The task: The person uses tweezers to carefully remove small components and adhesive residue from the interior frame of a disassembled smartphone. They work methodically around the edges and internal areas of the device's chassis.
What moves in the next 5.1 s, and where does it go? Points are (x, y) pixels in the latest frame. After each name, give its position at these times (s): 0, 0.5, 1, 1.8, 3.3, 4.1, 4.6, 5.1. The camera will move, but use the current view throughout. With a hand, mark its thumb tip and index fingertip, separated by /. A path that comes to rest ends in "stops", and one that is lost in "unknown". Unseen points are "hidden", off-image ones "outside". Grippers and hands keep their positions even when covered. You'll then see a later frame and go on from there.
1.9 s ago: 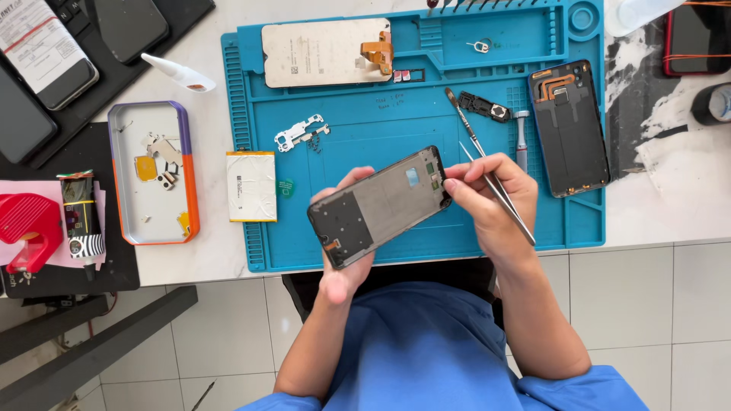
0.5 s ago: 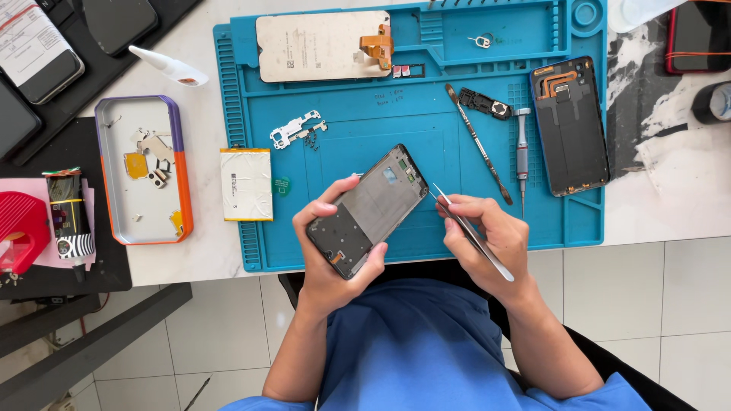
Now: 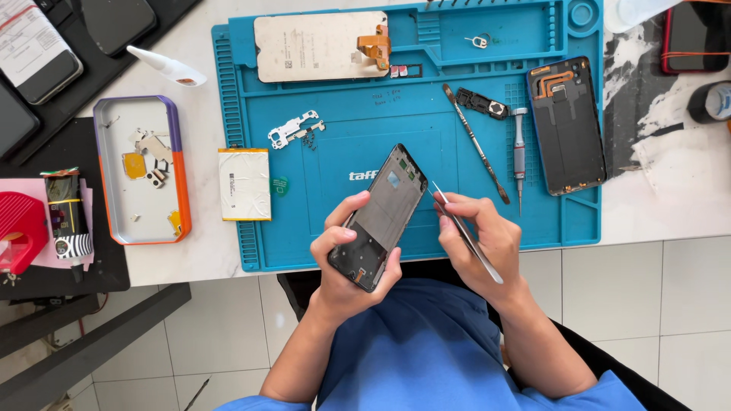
smartphone chassis frame: (378, 217) (384, 222) (363, 203) (353, 193) (362, 204) stops
metal tweezers: (468, 236) (466, 234) (460, 225) (444, 225) (452, 226) (453, 205) (460, 199) (450, 212)
left hand: (398, 247)/(351, 238) (405, 253)/(362, 252) (382, 231)/(326, 203) (366, 224)/(312, 181) (369, 234)/(326, 186) (363, 232)/(323, 177) stops
right hand: (445, 215)/(449, 210) (445, 213)/(446, 210) (441, 206)/(443, 207) (428, 205)/(431, 202) (431, 206)/(437, 203) (432, 186)/(438, 183) (441, 186)/(445, 181) (433, 190)/(432, 190)

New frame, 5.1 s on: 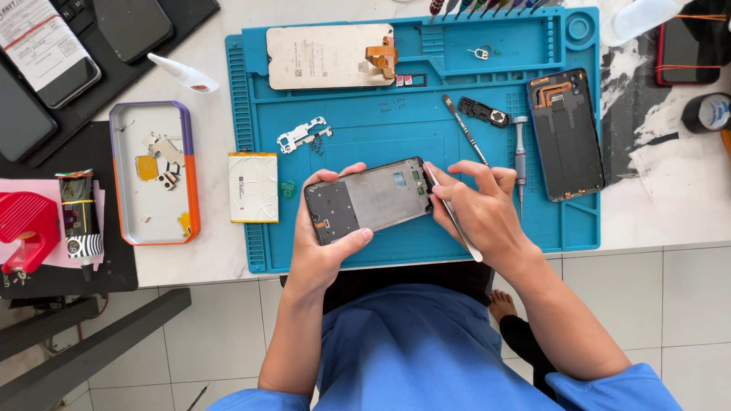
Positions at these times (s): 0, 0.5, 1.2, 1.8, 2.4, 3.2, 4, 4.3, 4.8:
metal tweezers: (453, 215) (453, 209) (496, 194) (467, 202) (463, 198) (455, 200) (467, 192) (472, 189) (472, 185)
right hand: (437, 194)/(437, 194) (435, 188)/(437, 186) (458, 188)/(467, 177) (441, 188)/(446, 184) (438, 183)/(442, 180) (432, 183)/(435, 184) (440, 177)/(446, 176) stops

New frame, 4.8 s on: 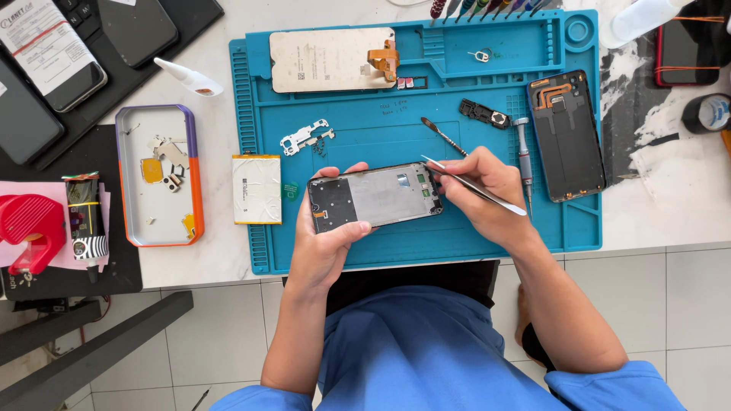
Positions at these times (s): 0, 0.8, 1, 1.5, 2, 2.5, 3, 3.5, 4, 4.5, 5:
metal tweezers: (474, 186) (478, 179) (474, 178) (474, 175) (472, 175) (476, 191) (468, 217) (462, 208) (469, 209) (491, 208) (475, 221)
left hand: (371, 226)/(337, 172) (368, 225)/(338, 170) (369, 225)/(339, 169) (369, 225)/(339, 169) (369, 226)/(339, 169) (376, 230)/(338, 175) (383, 236)/(344, 186) (383, 236)/(345, 188) (383, 236)/(345, 188) (377, 227)/(326, 185) (384, 236)/(342, 217)
right hand: (442, 180)/(446, 174) (444, 176)/(446, 169) (442, 176)/(445, 167) (438, 174)/(441, 164) (437, 175)/(439, 164) (442, 183)/(450, 177) (444, 195)/(447, 197) (442, 186)/(445, 188) (446, 190)/(451, 189) (456, 203)/(464, 186) (444, 205)/(447, 205)

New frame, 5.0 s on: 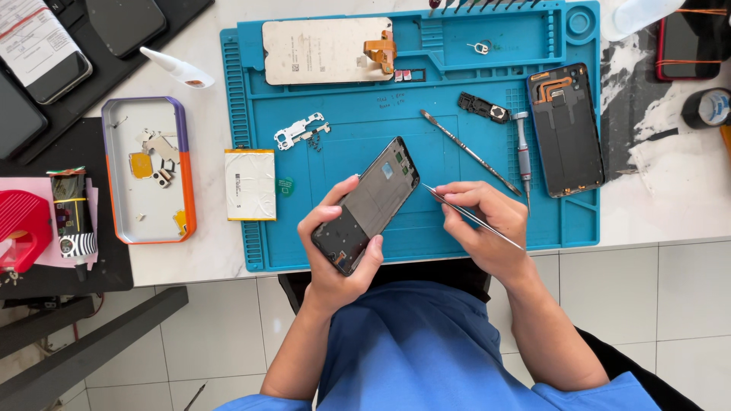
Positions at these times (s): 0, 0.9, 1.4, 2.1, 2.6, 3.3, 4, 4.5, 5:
smartphone chassis frame: (365, 205) (373, 210) (373, 209) (374, 210) (375, 208) (373, 209) (355, 195) stops
metal tweezers: (473, 217) (459, 220) (483, 197) (482, 195) (483, 194) (459, 217) (449, 243) (450, 215) (457, 234)
left hand: (380, 233)/(337, 214) (385, 238)/(350, 230) (384, 240)/(353, 230) (383, 238)/(355, 230) (384, 238)/(356, 230) (388, 234)/(348, 219) (363, 221)/(324, 171) stops
right hand: (441, 201)/(445, 201) (437, 198)/(436, 205) (446, 193)/(451, 191) (443, 193)/(448, 190) (446, 189)/(451, 187) (436, 198)/(437, 202) (431, 225)/(425, 226) (426, 199)/(421, 202) (431, 214)/(432, 219)

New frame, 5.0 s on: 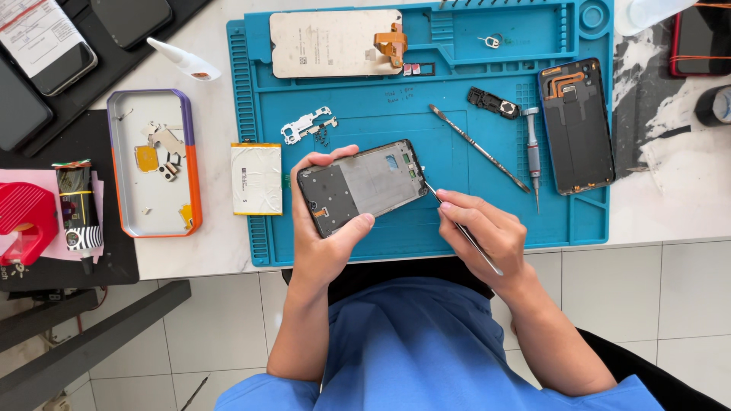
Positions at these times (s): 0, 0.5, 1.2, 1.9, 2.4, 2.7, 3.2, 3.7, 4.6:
metal tweezers: (465, 231) (467, 230) (455, 226) (450, 214) (447, 208) (450, 211) (451, 212) (451, 210) (444, 185)
left hand: (368, 214)/(329, 164) (369, 214)/(329, 164) (368, 212)/(326, 161) (366, 208)/(322, 157) (365, 209)/(321, 159) (367, 210)/(323, 160) (367, 211)/(322, 161) (369, 211)/(323, 163) (358, 209)/(316, 154)
right hand: (439, 210)/(440, 216) (442, 208)/(442, 214) (437, 201)/(434, 206) (431, 191)/(430, 196) (427, 184)/(426, 189) (431, 189)/(429, 194) (429, 190)/(427, 197) (429, 187)/(428, 194) (421, 163)/(422, 172)

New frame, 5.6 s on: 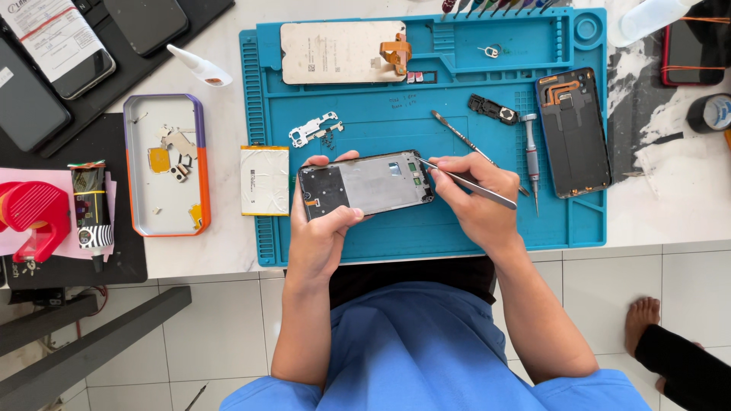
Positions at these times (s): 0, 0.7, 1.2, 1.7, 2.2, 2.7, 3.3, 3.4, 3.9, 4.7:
smartphone chassis frame: (365, 187) (364, 186) (364, 185) (365, 187) (370, 193) (374, 207) (376, 209) stops
metal tweezers: (468, 184) (457, 195) (459, 192) (462, 192) (472, 180) (491, 218) (485, 212) (483, 211) (488, 209) (486, 215)
left hand: (360, 212)/(325, 161) (361, 211)/(325, 160) (360, 211)/(325, 160) (361, 212)/(325, 161) (373, 218)/(332, 170) (397, 239)/(342, 203) (393, 239)/(347, 213) (393, 238)/(349, 214) (392, 238)/(351, 217) (393, 240)/(354, 220)
right hand: (435, 168)/(439, 168) (428, 173)/(432, 180) (428, 171)/(433, 176) (430, 169)/(435, 174) (441, 168)/(446, 163) (454, 208)/(462, 201) (448, 196)/(450, 196) (448, 196)/(450, 198) (452, 197)/(454, 197) (449, 202)/(452, 204)

